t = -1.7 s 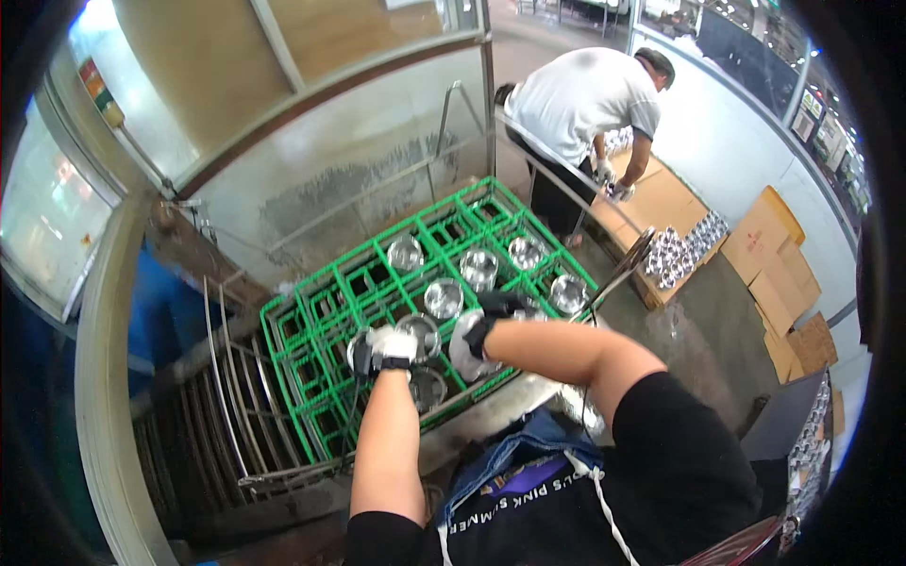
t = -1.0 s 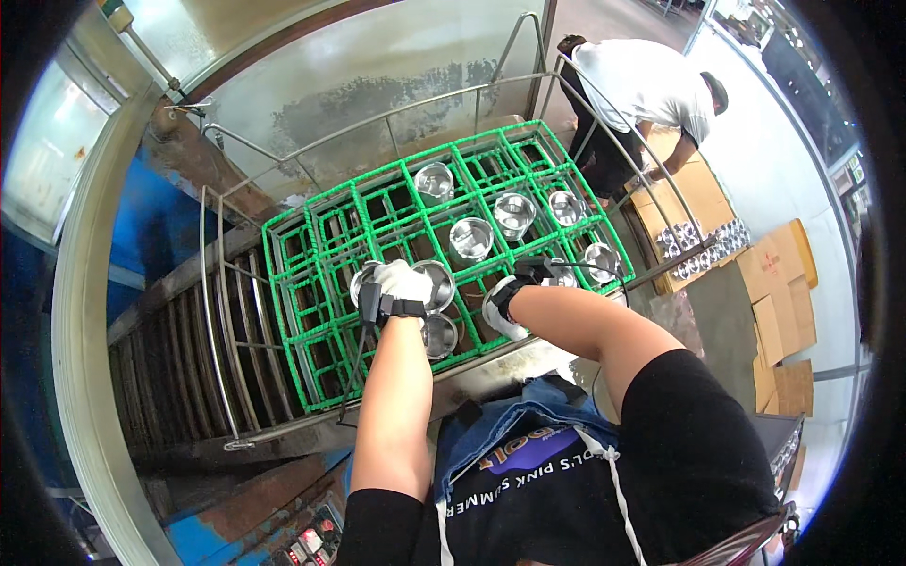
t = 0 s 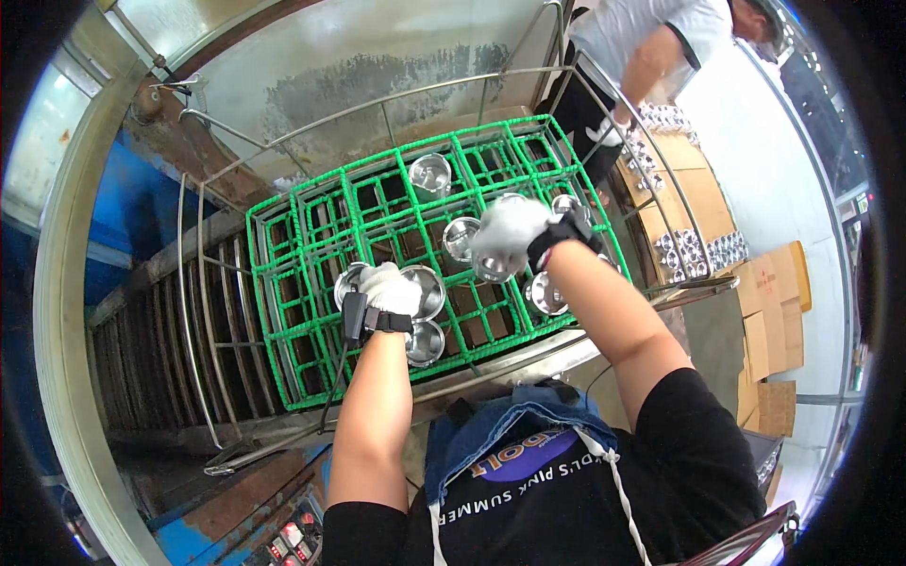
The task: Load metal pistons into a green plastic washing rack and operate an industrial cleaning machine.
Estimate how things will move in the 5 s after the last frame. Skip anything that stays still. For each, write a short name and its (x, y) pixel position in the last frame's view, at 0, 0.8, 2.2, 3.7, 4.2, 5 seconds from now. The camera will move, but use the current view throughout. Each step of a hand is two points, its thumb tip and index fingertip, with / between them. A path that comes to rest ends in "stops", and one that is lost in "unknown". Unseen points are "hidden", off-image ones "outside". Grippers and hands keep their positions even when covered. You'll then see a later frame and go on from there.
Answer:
pair of shiny metal pistons: (389, 290) (381, 290) (760, 390) (671, 195) (648, 206) (666, 219)
shiny metal piston: (493, 259) (487, 254) (690, 442) (685, 228) (646, 229) (667, 237)
shiny metal piston: (510, 211) (505, 201) (709, 432) (693, 223) (658, 226) (674, 234)
left hand: (380, 280)/(375, 290) (390, 276)/(381, 285) (748, 380)/(746, 363) (670, 206)/(668, 206) (646, 215)/(645, 214) (640, 363)/(626, 369)
right hand: (482, 241)/(489, 242) (480, 236)/(493, 224) (705, 441)/(706, 431) (691, 227)/(689, 226) (650, 226)/(649, 224) (706, 265)/(702, 271)

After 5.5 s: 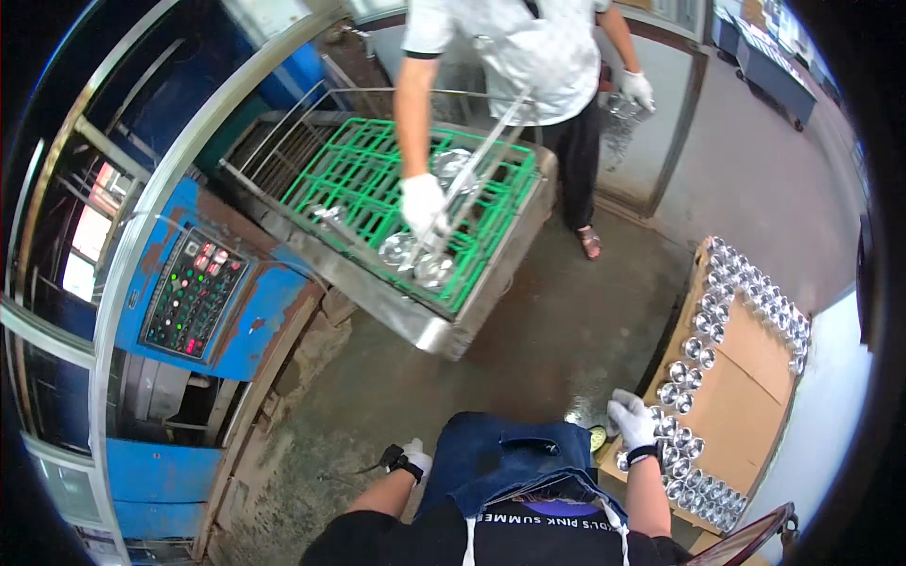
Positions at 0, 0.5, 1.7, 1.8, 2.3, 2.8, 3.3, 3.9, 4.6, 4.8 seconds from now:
shiny metal piston: (330, 219) (330, 219) (354, 229) (356, 228) (347, 224) (365, 231) (340, 168) (353, 384) (519, 513) (556, 527)
shiny metal piston: (398, 252) (398, 252) hidden hidden (398, 225) (419, 242) (256, 175) (362, 461) (521, 542) (565, 549)
left hand: (429, 456)/(416, 453) (302, 361)/(293, 359) (340, 251)/(351, 240) (343, 253)/(350, 239) (364, 235)/(355, 233) (360, 239)/(366, 231) (342, 169)/(347, 161) (336, 379)/(350, 381) (496, 512)/(497, 508) (525, 529)/(524, 523)
right hand: (611, 407)/(615, 395) (433, 281)/(459, 227) (305, 217)/(324, 188) (319, 209)/(338, 189) (401, 228)/(415, 229) (418, 251)/(428, 254) (278, 196)/(280, 200) (361, 444)/(375, 443) (503, 521)/(505, 521) (548, 533)/(552, 530)

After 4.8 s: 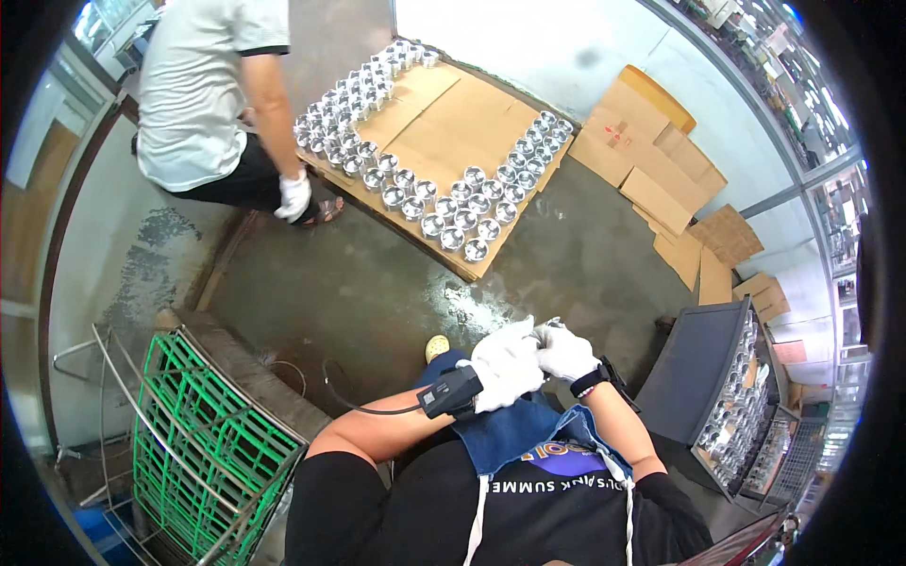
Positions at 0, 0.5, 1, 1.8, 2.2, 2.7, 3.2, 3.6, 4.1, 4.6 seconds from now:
shiny metal piston: (527, 347) (561, 247) (511, 163) (484, 163) (485, 162) (485, 162) hidden hidden hidden hidden
shiny metal piston: (552, 335) (593, 230) (518, 143) (495, 149) (496, 149) (496, 149) hidden hidden hidden hidden
left hand: (528, 378)/(522, 379) (409, 352)/(402, 357) (515, 328)/(513, 336) (520, 267)/(515, 275) (531, 339)/(524, 348) (532, 448)/(528, 456) outside unknown
right hand: (532, 355)/(530, 349) (570, 246)/(576, 243) (513, 157)/(516, 155) (490, 169)/(489, 155) (547, 238)/(548, 231) (543, 273)/(540, 259) (466, 311)/(465, 304) (409, 426)/(410, 411) (407, 524)/(397, 511) outside

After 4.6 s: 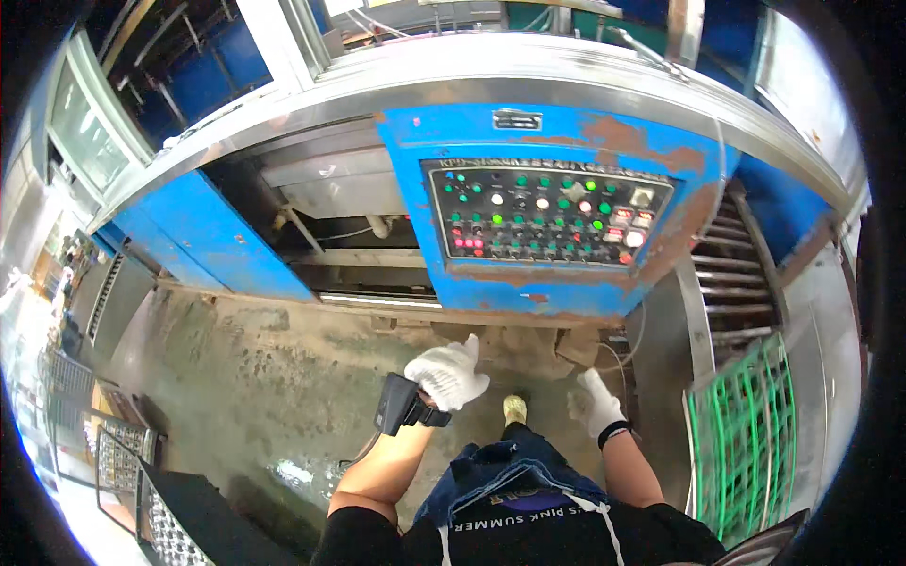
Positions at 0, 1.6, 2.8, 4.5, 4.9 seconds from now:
left hand: (481, 373)/(468, 350) (498, 245)/(497, 251) (504, 241)/(499, 230) (500, 241)/(500, 234) (492, 235)/(496, 226)
right hand: (591, 372)/(578, 381) (485, 201)/(479, 203) (498, 206)/(484, 205) (492, 210)/(484, 207) (488, 220)/(480, 214)

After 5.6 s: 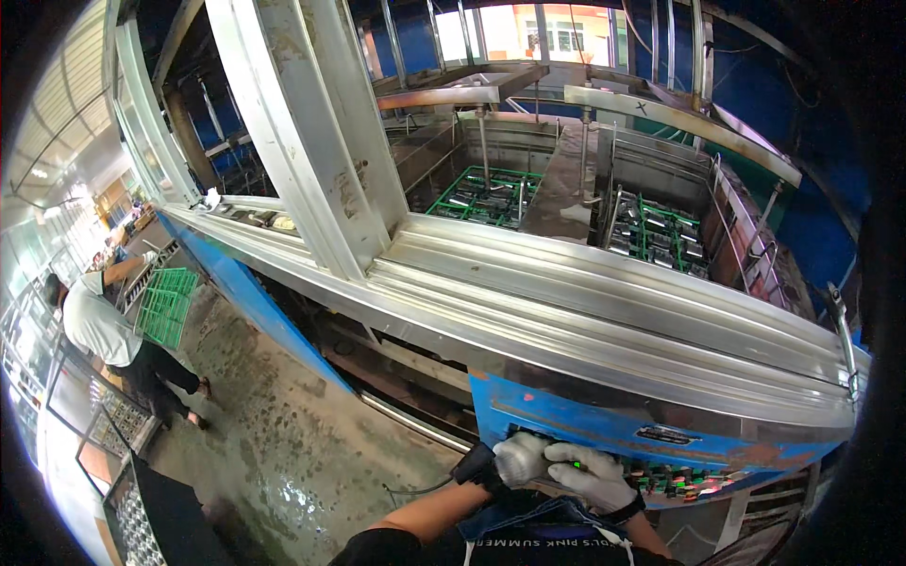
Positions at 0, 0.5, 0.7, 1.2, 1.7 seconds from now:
left hand: (555, 458)/(563, 447) (553, 465)/(561, 451) (551, 466)/(556, 452) (549, 449)/(542, 451) (556, 441)/(542, 443)
right hand: (555, 474)/(554, 458) (553, 466)/(555, 455) (548, 463)/(550, 456) (549, 449)/(561, 433) (551, 452)/(558, 440)

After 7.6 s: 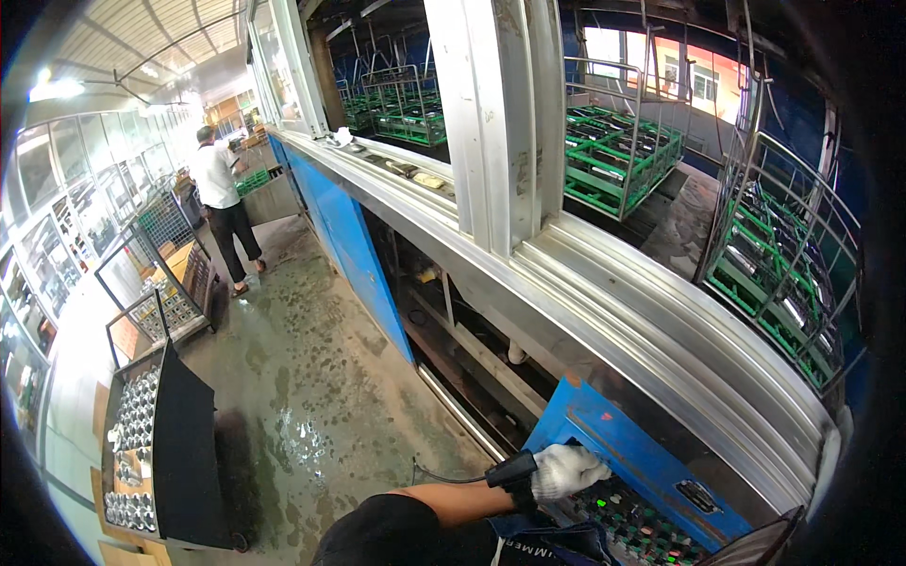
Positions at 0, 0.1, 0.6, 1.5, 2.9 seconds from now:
left hand: (602, 473)/(603, 470) (602, 472)/(604, 471) (596, 473)/(594, 479) (597, 472)/(602, 497) (593, 459)/(597, 487)

